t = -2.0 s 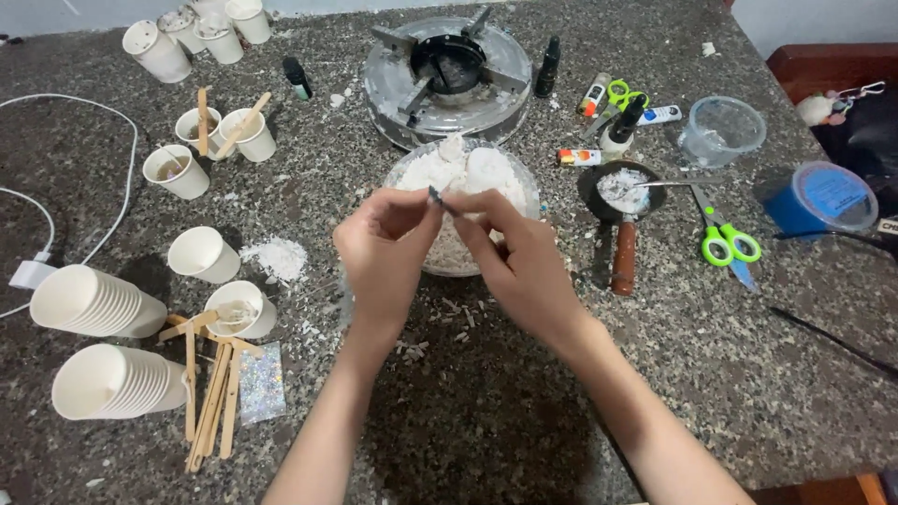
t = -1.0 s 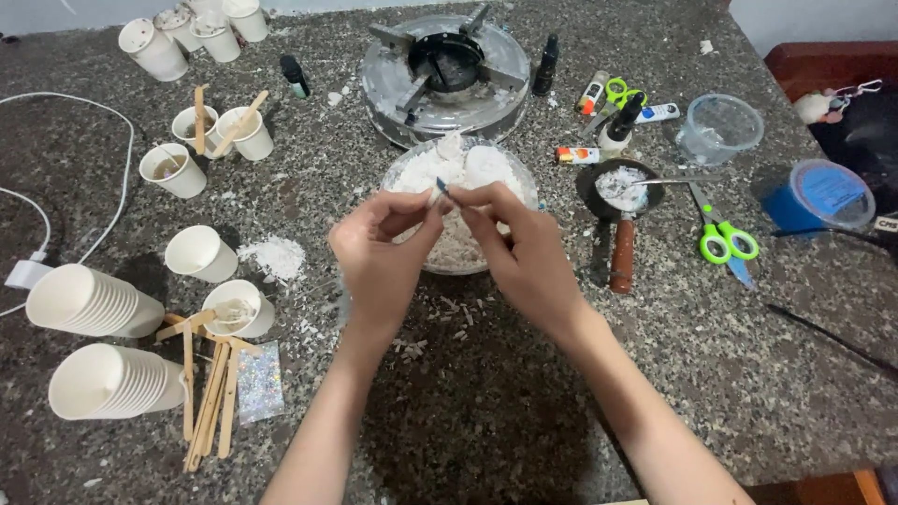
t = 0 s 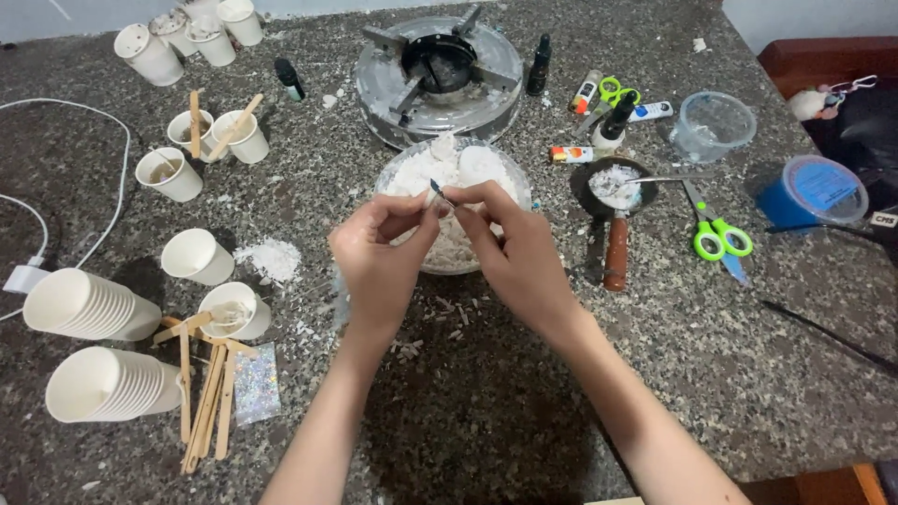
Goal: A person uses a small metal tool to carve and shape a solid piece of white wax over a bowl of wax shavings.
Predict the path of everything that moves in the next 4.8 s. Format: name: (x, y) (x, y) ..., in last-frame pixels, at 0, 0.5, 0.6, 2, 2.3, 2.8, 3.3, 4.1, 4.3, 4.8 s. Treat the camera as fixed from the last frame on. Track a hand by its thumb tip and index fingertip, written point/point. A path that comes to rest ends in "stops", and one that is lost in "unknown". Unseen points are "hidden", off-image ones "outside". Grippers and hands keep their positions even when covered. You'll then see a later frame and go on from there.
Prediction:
small metal carving tool: (443, 196) (477, 176) (473, 178) (440, 215) (458, 199) (471, 181) (462, 193) (448, 202) stops
left hand: (438, 211)/(429, 203) (442, 215)/(432, 205) (435, 210)/(422, 199) (418, 207)/(418, 212) (421, 213)/(424, 221) (434, 210)/(432, 221) (424, 205)/(419, 219) stops
right hand: (461, 211)/(445, 200) (469, 210)/(457, 185) (467, 211)/(455, 179) (457, 218)/(442, 217) (472, 204)/(451, 198) (483, 191)/(465, 183) (476, 198)/(456, 186) (464, 211)/(449, 205) stops

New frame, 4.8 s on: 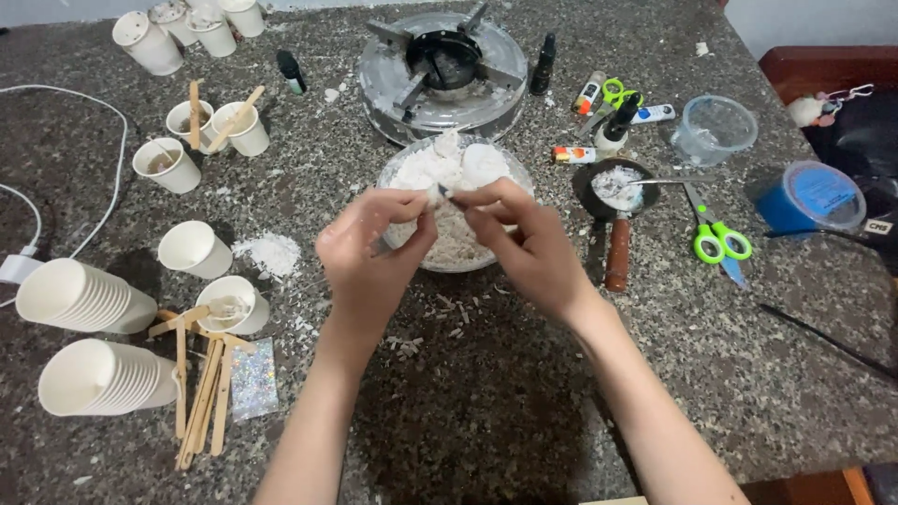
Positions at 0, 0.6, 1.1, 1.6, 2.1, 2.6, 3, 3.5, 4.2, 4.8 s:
small metal carving tool: (453, 199) (529, 157) (519, 161) (520, 158) (513, 165) (463, 195) (457, 203) (457, 205) stops
white wax piece with wick: (446, 144) (446, 144) (446, 144) (440, 144) (437, 165) (439, 177) (443, 179) (440, 181) (447, 189) (446, 191)
left hand: (431, 202)/(427, 216) (434, 215)/(431, 197) (473, 247)/(460, 222) (447, 164)/(422, 145) (446, 179)/(444, 157) (442, 191)/(451, 168) (442, 202)/(437, 170) (443, 207)/(427, 166) (453, 211)/(443, 185) (452, 208)/(442, 188)
right hand: (468, 208)/(452, 200) (539, 170)/(527, 150) (527, 173)/(515, 158) (529, 170)/(518, 152) (523, 176)/(510, 160) (480, 210)/(460, 187) (473, 219)/(456, 169) (467, 216)/(449, 170) (477, 223)/(458, 178) (472, 225)/(453, 183)

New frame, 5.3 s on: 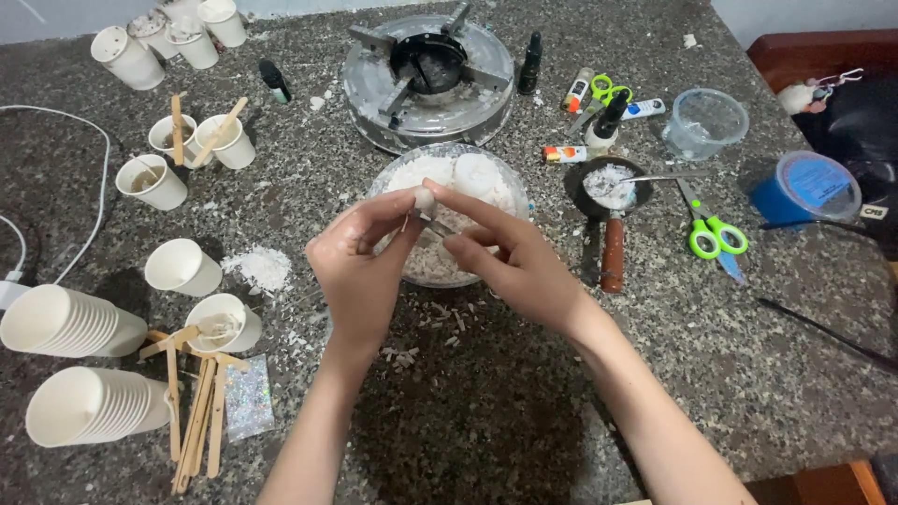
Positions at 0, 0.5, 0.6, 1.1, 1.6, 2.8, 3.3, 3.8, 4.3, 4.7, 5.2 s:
small metal carving tool: (439, 227) (443, 220) (443, 219) (443, 221) (449, 214) (503, 187) (511, 179) stops
mushroom-shaped white wax piece: (474, 173) (474, 173) (474, 173) (474, 173) (474, 173) (467, 176) (408, 198) (399, 193) (398, 176) (389, 200) (400, 187)
left hand: (429, 212)/(419, 195) (433, 218)/(421, 198) (434, 219)/(419, 199) (438, 215)/(423, 206) (439, 220)/(425, 209) (495, 192)/(449, 161) (443, 202)/(434, 179) (409, 228)/(400, 174) (407, 205)/(418, 128) (423, 198)/(421, 198) (449, 210)/(445, 194)
right hand: (443, 230)/(421, 178) (453, 232)/(430, 188) (454, 232)/(431, 189) (463, 222)/(439, 188) (457, 224)/(431, 199) (511, 187)/(487, 161) (519, 178)/(493, 153) (512, 178)/(490, 152) stops

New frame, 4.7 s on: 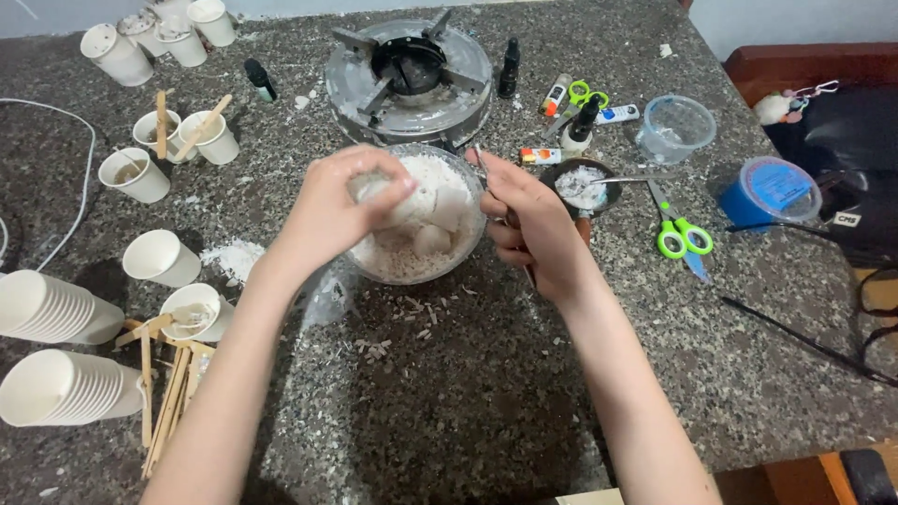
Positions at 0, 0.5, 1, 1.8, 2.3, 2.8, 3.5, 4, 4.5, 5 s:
small metal carving tool: (487, 170) (488, 171) (488, 169) (492, 170) (493, 170) (490, 170) (488, 169) (451, 188) (432, 201) (420, 216)
mushroom-shaped white wax piece: (376, 191) (388, 179) (398, 168) (400, 188) (402, 202) (392, 188) (412, 198) (377, 171) (396, 195) (389, 192)
left hand: (409, 189)/(407, 189) (436, 203)/(433, 189) (400, 193)/(423, 177) (406, 245)/(439, 195) (412, 178)/(419, 186) (415, 192)/(407, 180) (420, 216)/(411, 186) (365, 183)/(369, 146) (407, 216)/(400, 182) (409, 222)/(383, 166)
right hand: (493, 173)/(472, 149) (492, 174)/(474, 150) (492, 173)/(475, 148) (497, 174)/(476, 151) (497, 171)/(476, 150) (494, 174)/(476, 151) (493, 175)/(473, 152) (461, 198)/(443, 174) (451, 220)/(430, 189) (443, 227)/(414, 185)

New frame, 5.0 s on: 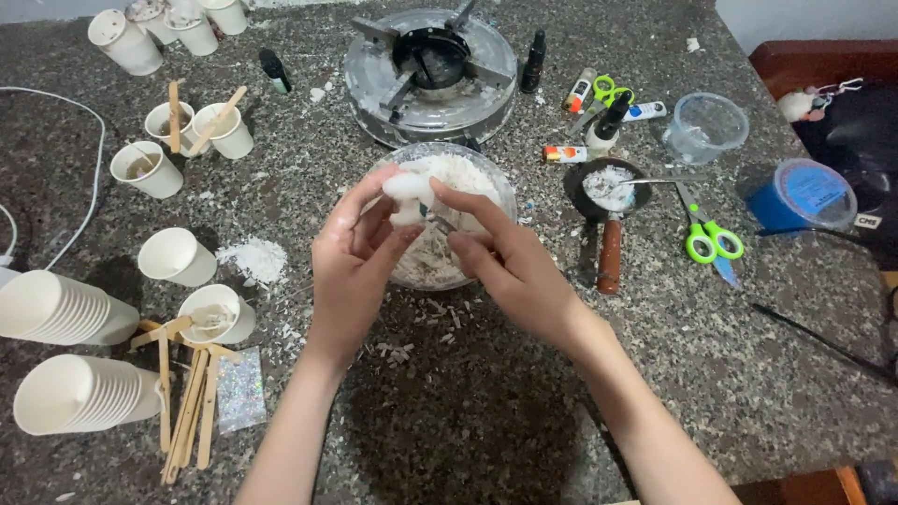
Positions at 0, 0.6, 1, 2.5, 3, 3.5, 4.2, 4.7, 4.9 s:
small metal carving tool: (439, 222) (452, 209) (453, 208) (430, 232) (430, 231) (432, 230) (430, 230) (450, 214) (456, 196)
mushroom-shaped white wax piece: (407, 196) (414, 198) (414, 199) (400, 196) (400, 194) (400, 198) (402, 196) (392, 193) (383, 192)
left hand: (429, 228)/(401, 169) (425, 232)/(400, 173) (425, 232)/(402, 174) (419, 228)/(387, 170) (423, 227)/(389, 170) (430, 235)/(387, 171) (432, 234)/(390, 173) (424, 224)/(376, 171) (419, 221)/(375, 169)
right hand: (463, 234)/(434, 190) (469, 225)/(441, 202) (471, 220)/(440, 200) (451, 247)/(422, 202) (452, 248)/(426, 203) (455, 249)/(426, 206) (452, 245)/(426, 202) (456, 234)/(437, 205) (468, 223)/(445, 195)

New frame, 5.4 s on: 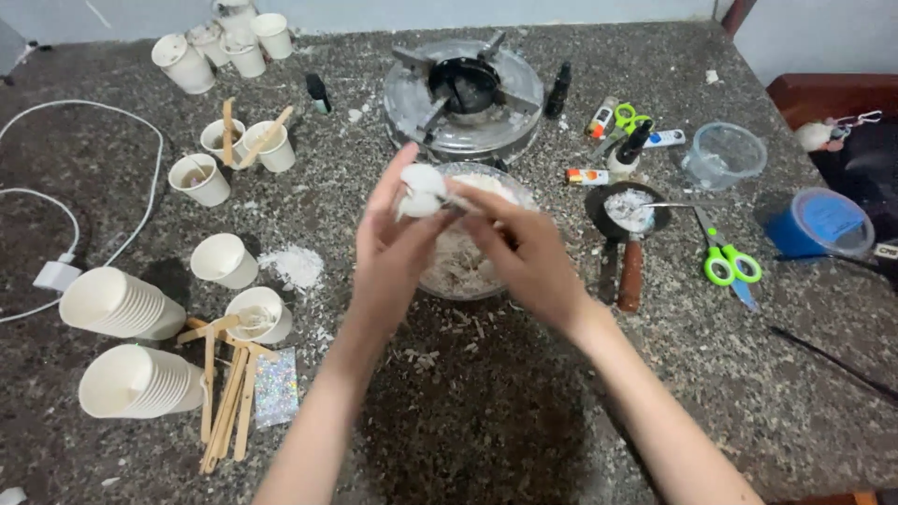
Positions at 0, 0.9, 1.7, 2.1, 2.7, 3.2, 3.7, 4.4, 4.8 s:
small metal carving tool: (464, 205) (434, 223) (488, 186) (436, 227) (444, 218) (438, 225) (445, 219) (438, 231) (455, 214)
mushroom-shaped white wax piece: (421, 189) (432, 195) stops
left hand: (447, 220)/(415, 158) (401, 185)/(427, 200) (404, 192)/(440, 211) (396, 186)/(421, 201) (411, 190)/(431, 201) (402, 192)/(394, 188) (407, 199)/(415, 191) (403, 199)/(424, 211) (406, 204)/(430, 212)
right hand: (461, 225)/(443, 193) (455, 234)/(439, 230) (501, 201)/(485, 191) (458, 233)/(445, 232) (467, 230)/(454, 229) (461, 235)/(443, 230) (465, 231)/(456, 232) (458, 237)/(447, 236) (473, 224)/(462, 223)

